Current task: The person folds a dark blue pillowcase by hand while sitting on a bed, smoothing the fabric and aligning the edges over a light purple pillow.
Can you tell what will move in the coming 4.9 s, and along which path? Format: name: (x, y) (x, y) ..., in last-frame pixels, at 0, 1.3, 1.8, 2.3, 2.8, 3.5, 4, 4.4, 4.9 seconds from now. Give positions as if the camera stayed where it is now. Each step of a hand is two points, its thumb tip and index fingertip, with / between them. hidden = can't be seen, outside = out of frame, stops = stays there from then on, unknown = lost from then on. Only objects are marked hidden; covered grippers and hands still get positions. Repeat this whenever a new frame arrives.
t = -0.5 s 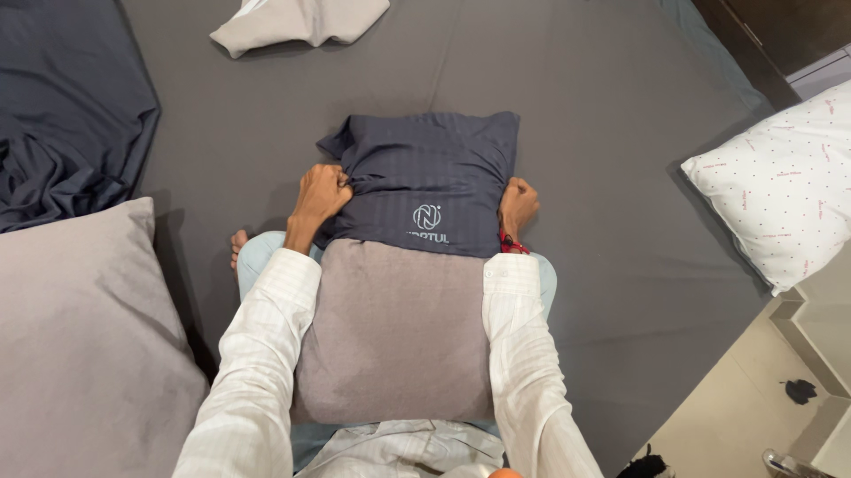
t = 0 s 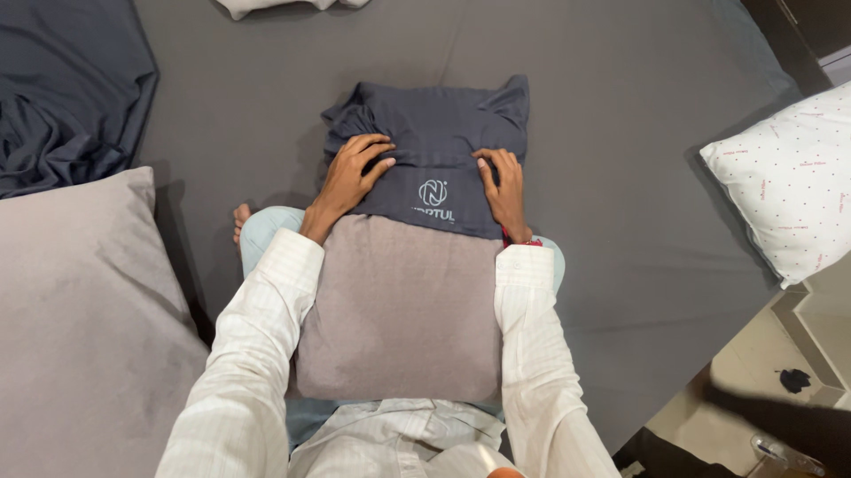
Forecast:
left hand: (390, 159)/(384, 145) (356, 160)/(360, 161) (361, 151)/(360, 149) (355, 157)/(355, 157) (358, 152)/(358, 148) (368, 149)/(360, 131) (379, 153)/(372, 148) (376, 158)/(379, 160) (383, 159)/(375, 147)
right hand: (480, 162)/(477, 158) (518, 176)/(508, 171) (516, 153)/(517, 152) (518, 165)/(516, 166) (505, 165)/(504, 162) (488, 160)/(492, 159) (501, 159)/(496, 163) (485, 164)/(487, 171) (487, 169)/(490, 171)

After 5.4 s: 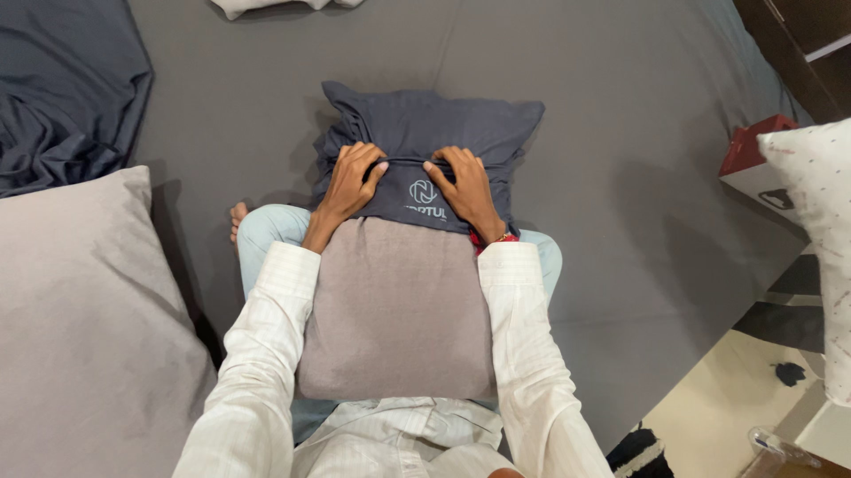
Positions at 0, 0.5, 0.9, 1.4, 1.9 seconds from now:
left hand: (383, 161)/(383, 159) (339, 133)/(332, 132) (322, 152)/(318, 154) (352, 124)/(334, 125) (314, 109)/(308, 108)
right hand: (427, 166)/(435, 160) (432, 165)/(440, 160) (455, 159)/(454, 150) (523, 157)/(514, 173) (562, 149)/(548, 161)

